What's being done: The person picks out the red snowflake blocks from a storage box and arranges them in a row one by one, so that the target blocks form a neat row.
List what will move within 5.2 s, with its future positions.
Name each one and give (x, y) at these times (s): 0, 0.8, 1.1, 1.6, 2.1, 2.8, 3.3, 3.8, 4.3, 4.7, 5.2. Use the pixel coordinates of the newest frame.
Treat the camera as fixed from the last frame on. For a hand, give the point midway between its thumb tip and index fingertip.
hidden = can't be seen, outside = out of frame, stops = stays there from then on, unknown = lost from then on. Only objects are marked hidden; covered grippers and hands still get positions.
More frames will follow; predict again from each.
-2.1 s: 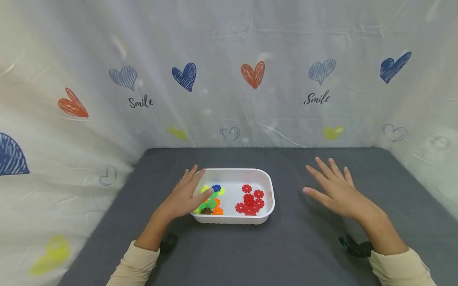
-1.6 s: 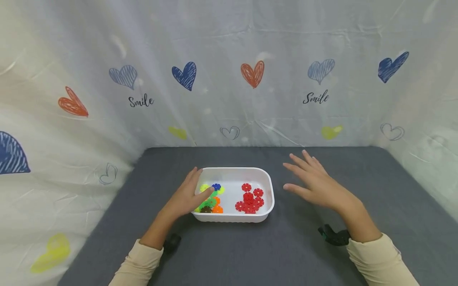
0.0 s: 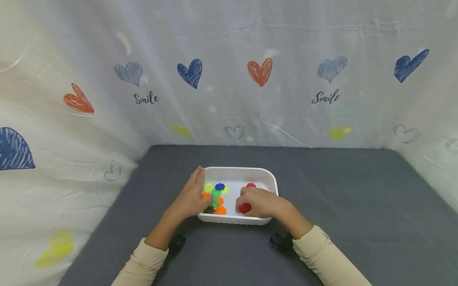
red snowflake block: (245, 207) (246, 205) (248, 202) (251, 196) (267, 180) (281, 173) (283, 181) stops
right hand: (239, 215) (243, 213) (241, 209) (251, 195) (267, 178) (282, 170) (284, 177) (283, 180) (285, 179) (285, 173) (264, 173)

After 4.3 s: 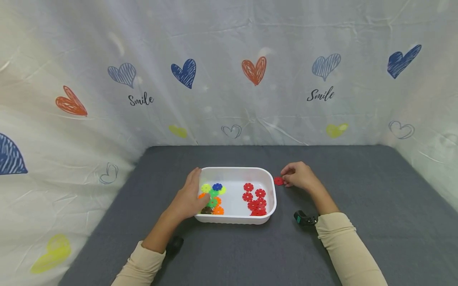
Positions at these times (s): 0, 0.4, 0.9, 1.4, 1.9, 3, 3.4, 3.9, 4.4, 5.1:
red snowflake block: hidden hidden hidden hidden hidden hidden (249, 197) (248, 199) (247, 195) (252, 186)
right hand: (281, 177) (282, 172) (261, 172) (242, 207) (242, 203) (245, 210) (244, 202) (244, 201) (244, 196) (253, 184)

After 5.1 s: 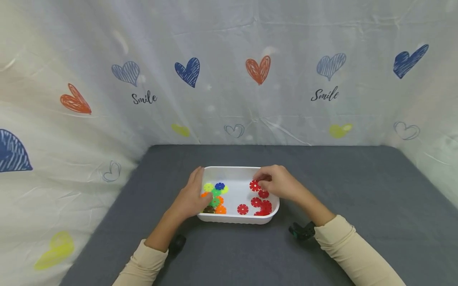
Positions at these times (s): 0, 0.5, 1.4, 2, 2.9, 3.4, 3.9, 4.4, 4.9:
red snowflake block: (255, 186) (267, 179) (293, 177) (294, 182) stops
right hand: (255, 184) (268, 178) (295, 175) (293, 183) (291, 182) (290, 182) (286, 176) (243, 205) (248, 216)

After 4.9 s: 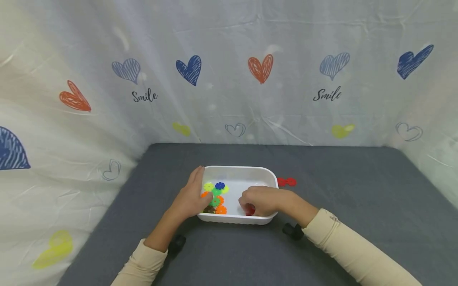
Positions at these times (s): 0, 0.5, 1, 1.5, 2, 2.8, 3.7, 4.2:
red snowflake block: hidden hidden hidden (255, 196) (252, 196) (254, 193) (268, 177) (280, 173)
right hand: (248, 216) (258, 216) (257, 205) (249, 199) (247, 200) (248, 199) (267, 177) (278, 171)

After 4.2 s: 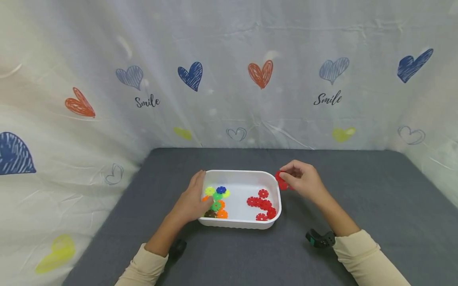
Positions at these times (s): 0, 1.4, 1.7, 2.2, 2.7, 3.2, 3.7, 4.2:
red snowflake block: (281, 177) (302, 183) (302, 184) (302, 185) (302, 185) (302, 185) (302, 185) hidden
right hand: (279, 175) (303, 180) (302, 182) (301, 184) (302, 184) (302, 186) (301, 185) (260, 195)

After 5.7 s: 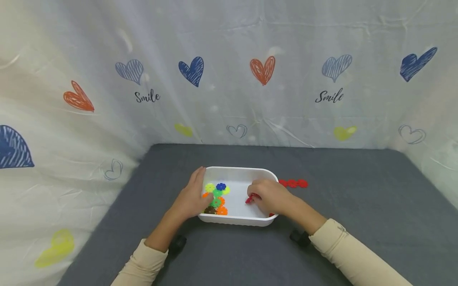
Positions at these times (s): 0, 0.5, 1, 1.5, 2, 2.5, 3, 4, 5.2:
red snowflake block: (250, 199) (250, 194) (248, 194) (249, 190) (254, 183) (268, 176) (282, 176) (308, 176) (313, 182)
right hand: (251, 200) (250, 197) (252, 196) (252, 192) (255, 181) (270, 176) (285, 175) (310, 176) (313, 183)

